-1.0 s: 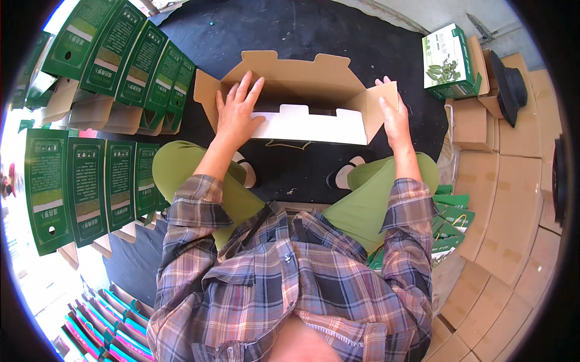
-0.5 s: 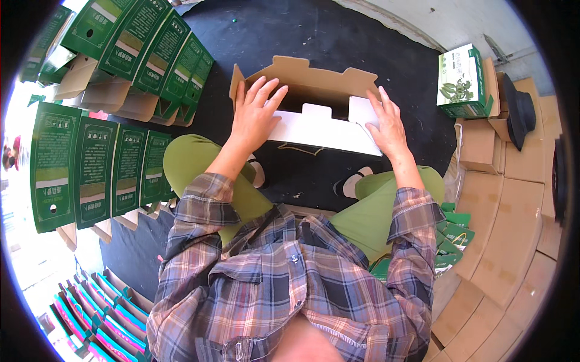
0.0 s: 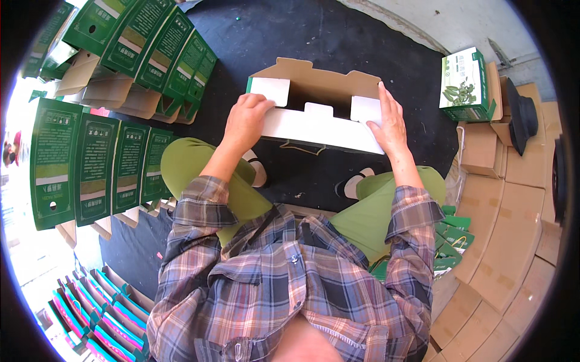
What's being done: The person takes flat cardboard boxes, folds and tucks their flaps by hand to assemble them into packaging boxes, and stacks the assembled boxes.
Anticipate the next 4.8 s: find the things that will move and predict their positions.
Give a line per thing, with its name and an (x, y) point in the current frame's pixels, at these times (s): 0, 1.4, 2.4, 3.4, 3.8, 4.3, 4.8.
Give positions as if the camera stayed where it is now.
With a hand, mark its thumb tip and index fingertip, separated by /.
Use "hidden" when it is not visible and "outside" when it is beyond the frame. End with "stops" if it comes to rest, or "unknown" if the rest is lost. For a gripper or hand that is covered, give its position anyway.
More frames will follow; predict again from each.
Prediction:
green and white cardboard gift box: (315, 109) (316, 139) (315, 115) (317, 118) stops
left hand: (262, 110)/(269, 98) (252, 88)/(250, 91) (246, 110)/(250, 110) (262, 116)/(256, 96) (275, 136)/(279, 107) (270, 134)/(280, 108) (283, 141)/(288, 116)
right hand: (371, 120)/(380, 83) (389, 111)/(387, 114) (374, 138)/(371, 133) (367, 130)/(373, 117) (357, 151)/(360, 118) stops

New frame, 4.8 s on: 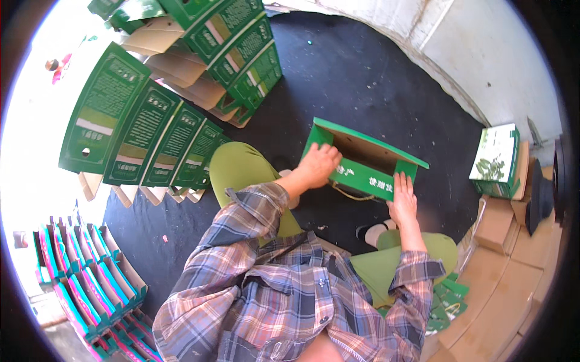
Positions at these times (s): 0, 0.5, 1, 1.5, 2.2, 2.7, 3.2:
green and white cardboard gift box: (362, 165) (363, 158) (380, 54) (110, 45) (71, 81) (60, 99) (114, 94)
left hand: (327, 173)/(339, 153) (342, 167)/(333, 143) (317, 75)/(306, 55) unknown
right hand: (391, 198)/(399, 171) (417, 183)/(432, 164) (417, 179)/(425, 163) (412, 178)/(417, 163) (409, 181)/(415, 168) (409, 176)/(415, 163) (470, 249)/(475, 243)

